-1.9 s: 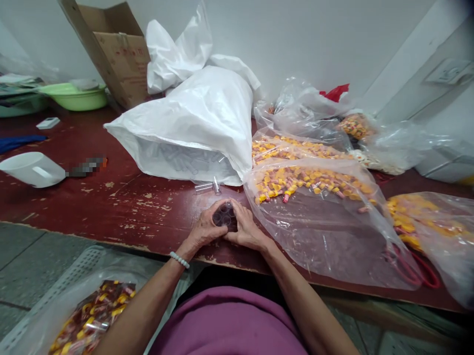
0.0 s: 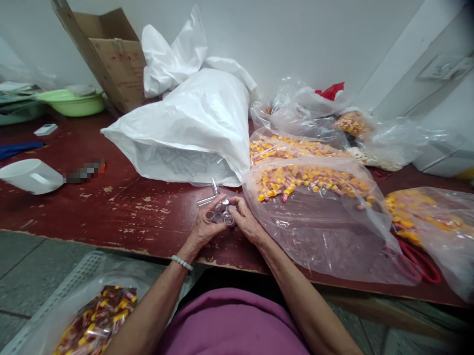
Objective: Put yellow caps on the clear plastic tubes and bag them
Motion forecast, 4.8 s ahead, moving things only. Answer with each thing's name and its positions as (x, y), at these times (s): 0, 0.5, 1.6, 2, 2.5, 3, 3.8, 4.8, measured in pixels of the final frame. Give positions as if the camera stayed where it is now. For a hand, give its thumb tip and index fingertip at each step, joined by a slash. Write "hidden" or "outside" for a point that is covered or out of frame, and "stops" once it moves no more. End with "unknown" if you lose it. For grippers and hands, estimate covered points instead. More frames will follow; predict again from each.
bunch of clear plastic tubes: (220, 214) (216, 212) (223, 217) (221, 217) (219, 216) (223, 217) (215, 226) (214, 227)
yellow cap with pink stem: hidden hidden hidden hidden hidden (275, 194) (229, 222) (227, 226)
left hand: (231, 222)/(225, 196) (229, 215)/(221, 207) (234, 225)/(229, 201) (233, 223)/(228, 205) (235, 225)/(228, 207) (238, 229)/(232, 211) (226, 236)/(225, 219) (224, 237)/(223, 221)
right hand: (229, 209)/(227, 200) (229, 205)/(228, 199) (233, 216)/(230, 205) (236, 223)/(227, 206) (285, 193)/(280, 190) (271, 196)/(273, 193) (229, 236)/(231, 223) (234, 238)/(227, 228)

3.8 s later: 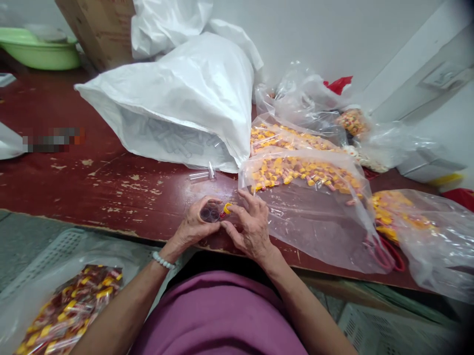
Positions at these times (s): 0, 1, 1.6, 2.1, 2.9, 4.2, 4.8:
yellow cap with pink stem: hidden hidden hidden hidden hidden (229, 194) (215, 205)
right hand: (226, 222)/(229, 209) (231, 224)/(224, 213) (272, 190)/(265, 185) (257, 190)/(258, 188) (211, 219)/(207, 208) (232, 201)/(231, 196) (217, 224)/(212, 209)

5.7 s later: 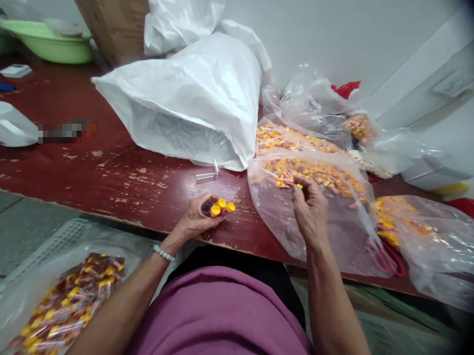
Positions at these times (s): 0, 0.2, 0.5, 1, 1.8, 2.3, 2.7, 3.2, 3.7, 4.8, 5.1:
bunch of clear plastic tubes: (215, 207) (214, 208) (213, 207) (211, 208) (215, 206) (214, 207) (213, 207) (210, 204) (191, 223) (36, 328) hidden
yellow cap with pink stem: (222, 202) (221, 204) (217, 198) (212, 200) (214, 199) (213, 200) (214, 200) (208, 196) hidden hidden hidden
yellow cap with pink stem: (298, 185) (235, 196) (220, 204) (221, 204) (222, 203) (222, 203) (222, 204) (216, 199) hidden hidden hidden
yellow cap with pink stem: hidden hidden hidden hidden hidden (226, 198) (207, 208) (200, 204) hidden hidden hidden
left hand: (226, 218)/(219, 204) (224, 217)/(220, 204) (222, 216)/(220, 204) (222, 216)/(220, 204) (227, 217)/(218, 208) (222, 216)/(219, 205) (221, 218)/(219, 205) (221, 218)/(216, 203) (209, 243)/(206, 229) (72, 294)/(59, 286) unknown
right hand: (289, 187)/(286, 179) (238, 199)/(229, 187) (224, 201)/(215, 188) (224, 209)/(210, 201) (282, 187)/(281, 177) (226, 205)/(223, 191) (225, 206)/(213, 196) (233, 207)/(233, 177) (197, 239)/(191, 212) (189, 245)/(181, 237) (216, 200)/(206, 191)

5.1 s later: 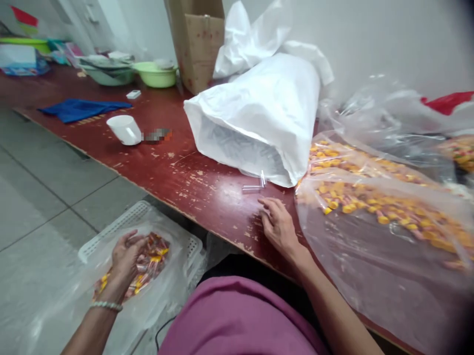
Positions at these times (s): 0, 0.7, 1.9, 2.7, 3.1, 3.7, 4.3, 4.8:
bunch of clear plastic tubes: hidden hidden (231, 179) (218, 168) (229, 168) (232, 170) (248, 179) (239, 177)
right hand: (263, 213)/(255, 201) (265, 186)/(261, 178) (271, 170)/(266, 167) (238, 162)/(238, 154) (241, 170)/(240, 164) (241, 182)/(239, 166) (257, 186)/(257, 171) (249, 184)/(249, 174)

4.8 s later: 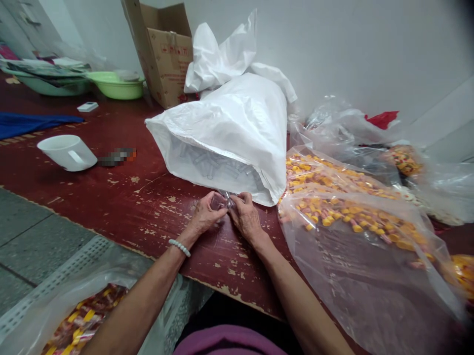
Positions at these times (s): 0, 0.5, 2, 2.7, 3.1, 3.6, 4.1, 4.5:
bunch of clear plastic tubes: (219, 202) (211, 198) (227, 206) (248, 230) (251, 232) (252, 234) (258, 240) (253, 239)
left hand: (227, 209)/(224, 203) (224, 203)/(218, 198) (237, 219)/(231, 196) (258, 245)/(254, 223) (263, 247)/(255, 225) (265, 253)/(259, 230) (271, 261)/(265, 238) (267, 260)/(259, 236)
right hand: (231, 209)/(230, 197) (246, 199)/(247, 189) (228, 219)/(241, 194) (236, 252)/(261, 218) (311, 258)/(311, 237) (326, 231)/(321, 225) (290, 257)/(283, 240) (285, 260)/(278, 245)

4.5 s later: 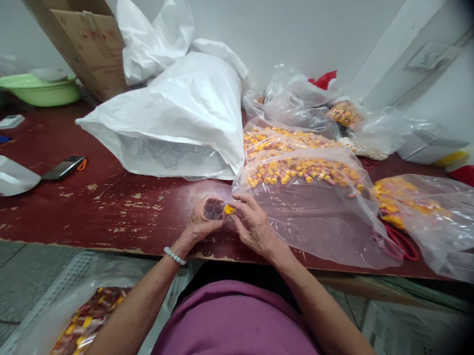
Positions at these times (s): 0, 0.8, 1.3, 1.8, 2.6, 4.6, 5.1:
bunch of clear plastic tubes: (214, 209) (204, 211) (207, 209) (218, 201) (245, 181) hidden hidden
small clear bag of yellow caps: (426, 219) (426, 219) (426, 219) (426, 219) (426, 219) hidden (466, 198)
yellow cap with pink stem: (229, 210) (215, 211) (219, 209) (231, 204) (256, 194) hidden hidden
left hand: (228, 222)/(220, 205) (221, 223)/(212, 205) (217, 223)/(213, 205) (225, 197)/(231, 194) (241, 204)/(249, 189) unknown
right hand: (236, 215)/(227, 204) (223, 232)/(220, 200) (222, 209)/(221, 198) (243, 183)/(233, 187) (256, 200)/(255, 200) unknown

